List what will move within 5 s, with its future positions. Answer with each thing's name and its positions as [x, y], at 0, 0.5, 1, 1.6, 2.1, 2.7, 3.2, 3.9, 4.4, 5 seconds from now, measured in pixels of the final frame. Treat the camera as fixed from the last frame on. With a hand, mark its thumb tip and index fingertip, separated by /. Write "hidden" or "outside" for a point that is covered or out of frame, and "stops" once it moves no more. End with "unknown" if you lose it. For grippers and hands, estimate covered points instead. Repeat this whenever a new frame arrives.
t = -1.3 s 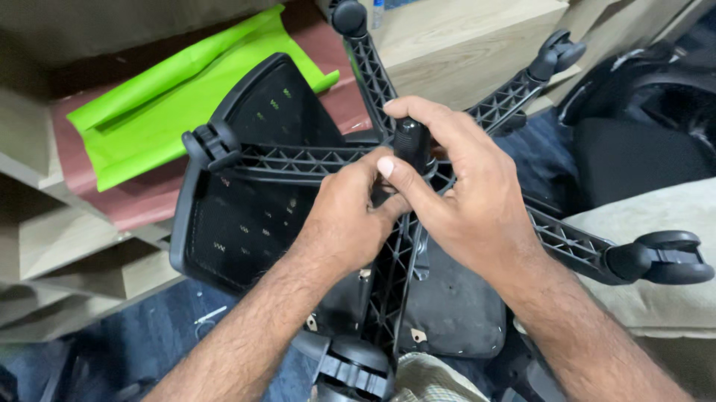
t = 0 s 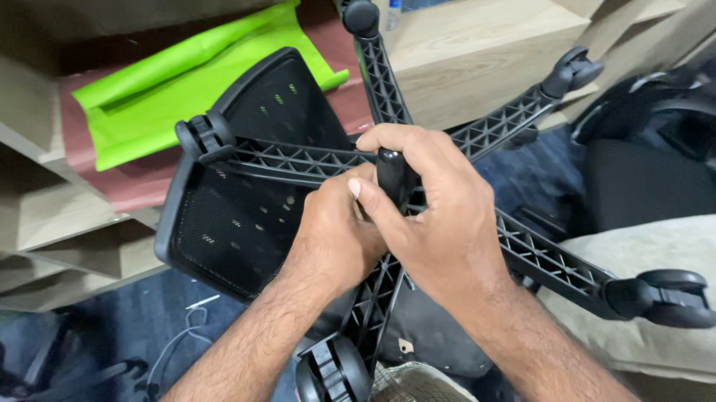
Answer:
black-handled screwdriver: [394, 176] [416, 158] [423, 150] [414, 155] [408, 169] [430, 155] [442, 149] [445, 158] [449, 154] [444, 148]
black five-spoke chair base with casters: [403, 185] [428, 178] [432, 173] [424, 178] [412, 182] [401, 170] [404, 167] [417, 167] [424, 165] [430, 171]
left hand: [396, 214]/[391, 185] [408, 209]/[403, 161] [414, 209]/[401, 176] [422, 215]/[414, 167] [409, 240]/[401, 197] [371, 269]/[377, 216] [373, 283]/[358, 231] [409, 287]/[395, 234] [428, 289]/[410, 231] [441, 209]/[418, 146]
right hand: [369, 186]/[374, 142] [394, 170]/[391, 125] [403, 169]/[401, 113] [401, 173]/[396, 108] [388, 199]/[396, 125] [410, 185]/[436, 110] [420, 185]/[450, 112] [423, 187]/[452, 112] [426, 175]/[449, 110] [431, 153]/[418, 106]

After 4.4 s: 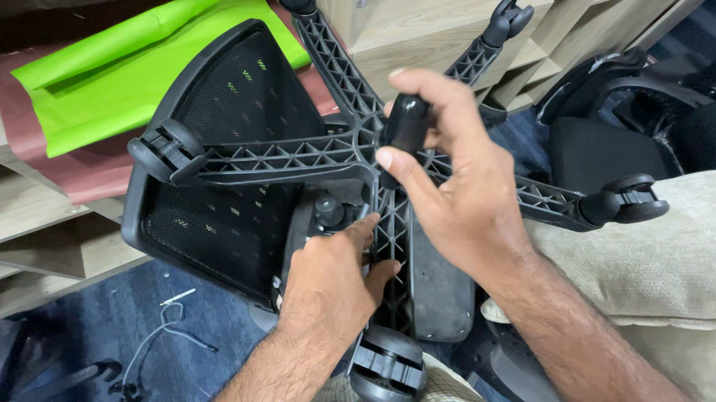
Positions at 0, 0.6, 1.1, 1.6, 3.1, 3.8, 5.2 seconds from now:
black-handled screwdriver: [404, 128] [398, 121] [393, 138] [386, 145] [387, 127] [380, 127] [354, 127]
black five-spoke chair base with casters: [384, 144] [388, 148] [394, 162] [401, 162] [386, 155] [380, 155] [363, 154]
left hand: [392, 270]/[372, 212] [399, 187]/[375, 123] [407, 168]/[385, 109] [394, 176]/[380, 141] [391, 171]/[362, 159] [381, 182]/[354, 162] [354, 182]/[354, 149]
right hand: [382, 151]/[401, 80] [386, 128]/[370, 76] [368, 132]/[362, 91] [370, 155]/[360, 99] [367, 152]/[366, 83] [351, 159]/[366, 79] [336, 144]/[336, 84]

